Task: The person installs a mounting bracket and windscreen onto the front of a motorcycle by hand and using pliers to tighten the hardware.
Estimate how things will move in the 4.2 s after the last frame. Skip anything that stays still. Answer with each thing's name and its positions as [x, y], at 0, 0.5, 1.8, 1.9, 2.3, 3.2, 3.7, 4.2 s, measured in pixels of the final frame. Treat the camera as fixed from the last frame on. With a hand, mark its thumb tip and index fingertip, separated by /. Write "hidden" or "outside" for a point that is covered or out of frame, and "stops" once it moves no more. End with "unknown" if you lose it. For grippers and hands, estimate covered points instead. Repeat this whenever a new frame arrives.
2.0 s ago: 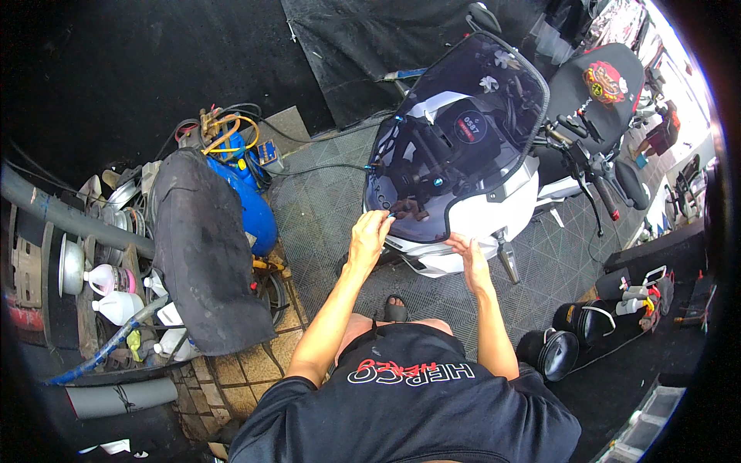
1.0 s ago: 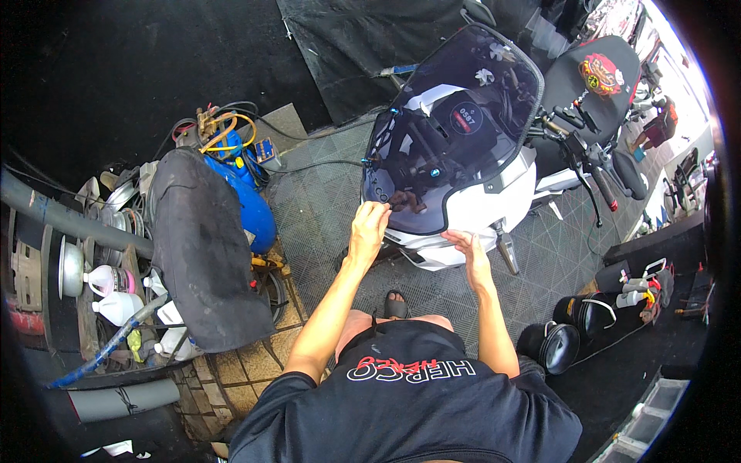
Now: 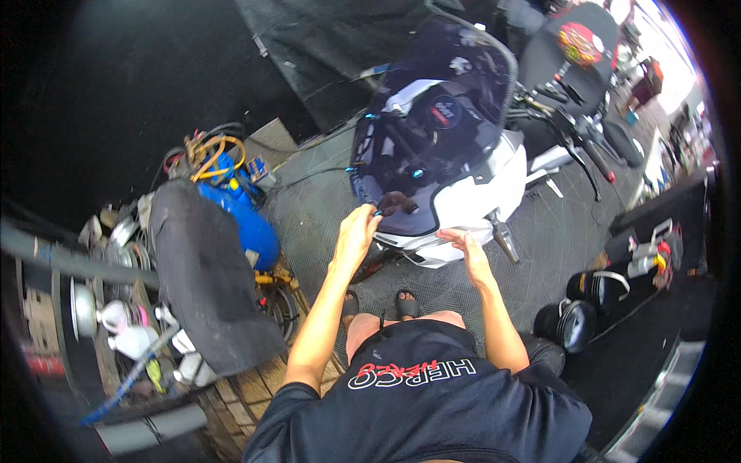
left hand: [381, 216]/[375, 213] [374, 207]/[365, 215] [370, 191]/[357, 193] [372, 191]/[359, 191] [367, 183]/[359, 191] [371, 192]/[363, 196] stops
right hand: [469, 232]/[444, 231] [460, 275]/[447, 269] outside [498, 462]/outside outside [537, 434]/[534, 434] [537, 428]/[533, 429] [544, 428]/[539, 427]

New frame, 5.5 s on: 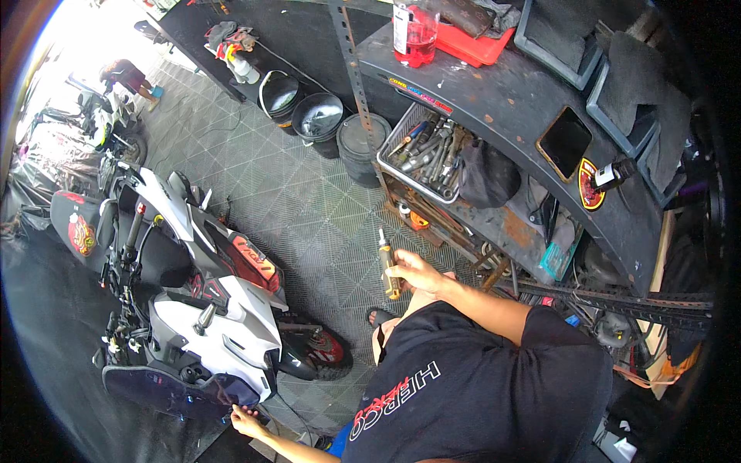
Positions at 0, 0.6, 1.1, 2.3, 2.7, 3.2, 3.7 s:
yellow and black handled screwdriver: [389, 269] hidden hidden [416, 115] stops
left hand: [233, 404]/[241, 407] [231, 407]/[238, 411] [228, 408]/[234, 409] [228, 409]/[236, 410] [232, 407]/[237, 412] [252, 374]/[249, 379] [458, 163]/[457, 150]
right hand: [388, 266]/[388, 263] [433, 140]/[430, 138] [448, 174]/[445, 163] [493, 161]/[499, 154] [491, 148]/[500, 139] [496, 152]/[496, 139] [486, 148]/[493, 136]

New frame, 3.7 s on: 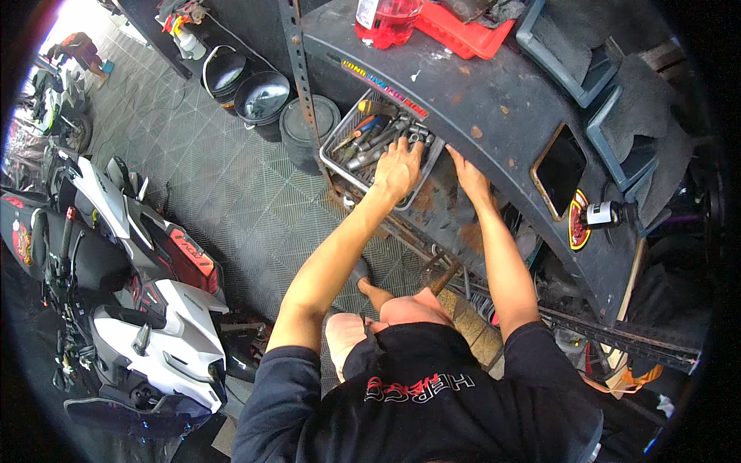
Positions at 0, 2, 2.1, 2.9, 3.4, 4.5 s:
metal ratchet wrench with bit socket: hidden hidden hidden hidden [377, 204] [293, 396]
locking pliers: hidden [470, 184] [471, 184] [459, 174] [449, 145] hidden
left hand: [413, 163]/[413, 148] [410, 160]/[394, 144] [413, 160]/[399, 145] [397, 138]/[392, 122] [384, 227]/[386, 203] [170, 423]/[232, 390]
right hand: [448, 148]/[457, 136] [526, 185]/[528, 176] [526, 186]/[527, 177] [513, 174]/[512, 166] [489, 147]/[490, 137] [317, 426]/[314, 418]

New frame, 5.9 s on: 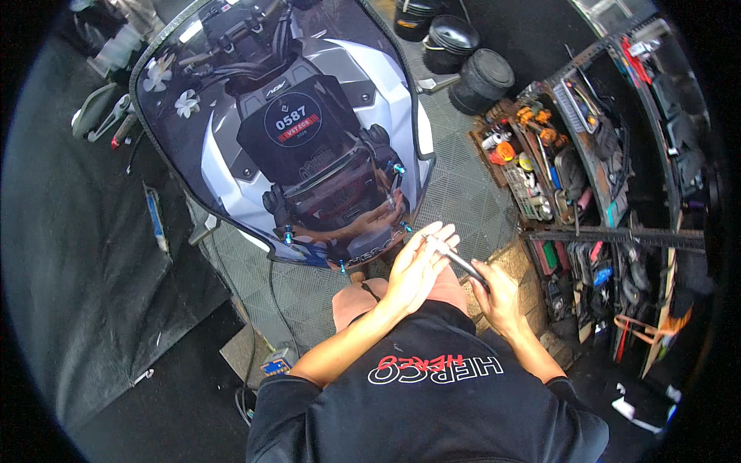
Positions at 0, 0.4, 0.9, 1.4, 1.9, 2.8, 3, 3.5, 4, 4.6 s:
metal ratchet wrench with bit socket: [460, 262] [441, 260] [442, 259] [444, 261] [445, 263] [449, 263] [445, 263] [447, 261] [436, 257] [429, 257]
left hand: [428, 242]/[439, 224] [416, 242]/[429, 226] [415, 239]/[428, 223] [422, 241]/[427, 232] [439, 253]/[441, 247] [445, 255]/[445, 250] [447, 255]/[446, 250] [440, 248]/[441, 245] [429, 251]/[427, 239] [420, 250]/[420, 235]
right hand: [472, 280]/[476, 261] [456, 285]/[462, 267] [456, 282]/[462, 263] [459, 287]/[470, 275] [466, 285]/[466, 283] [466, 283]/[472, 279] [461, 281]/[465, 282] [468, 267]/[462, 284] [451, 270]/[449, 284] [444, 280]/[448, 281]

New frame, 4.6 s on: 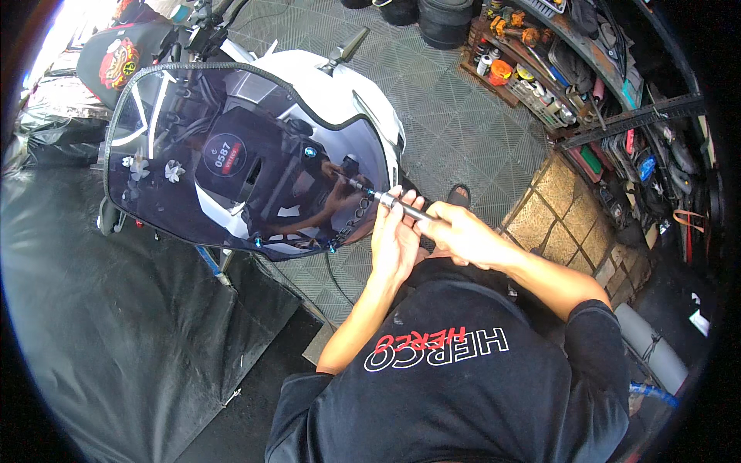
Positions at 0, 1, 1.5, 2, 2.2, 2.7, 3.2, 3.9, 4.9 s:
metal ratchet wrench with bit socket: [409, 210] [417, 207] [420, 209] [416, 210] [415, 218] [419, 209] [422, 203] [423, 218] [369, 161]
blue windscreen bolt: [369, 193] [369, 194] [366, 194] [371, 193] [370, 194] [365, 193] [358, 196] [349, 209] [349, 209]
left hand: [399, 206]/[397, 191] [404, 198]/[406, 191] [402, 201]/[405, 188] [397, 201]/[401, 190] [396, 205]/[396, 201] [403, 195]/[402, 189] [415, 191]/[417, 182] [389, 201]/[404, 182] [336, 144]/[351, 122]
right hand: [425, 229]/[435, 228] [431, 217]/[435, 219] [432, 213]/[433, 225] [423, 228]/[430, 225] [426, 235]/[429, 219] [430, 219]/[440, 213] [427, 223]/[439, 208] [443, 237]/[453, 226] [420, 193]/[401, 171]

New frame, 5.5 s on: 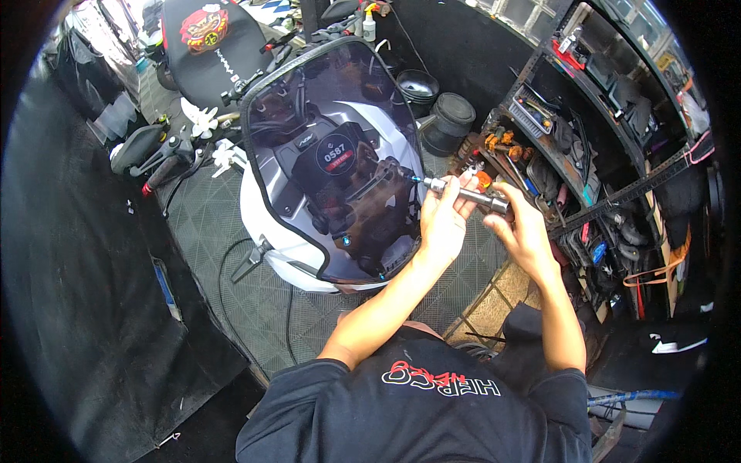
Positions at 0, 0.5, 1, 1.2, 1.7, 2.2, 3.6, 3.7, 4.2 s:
left hand: [451, 182]/[453, 176] [461, 185]/[460, 181] [466, 184]/[468, 179] [468, 185]/[470, 183] [462, 182]/[464, 177] stops
right hand: [491, 214]/[497, 195] [494, 213]/[500, 195] [494, 200]/[500, 192] [496, 201]/[501, 196] [495, 203]/[501, 189] [500, 196]/[505, 189] stops

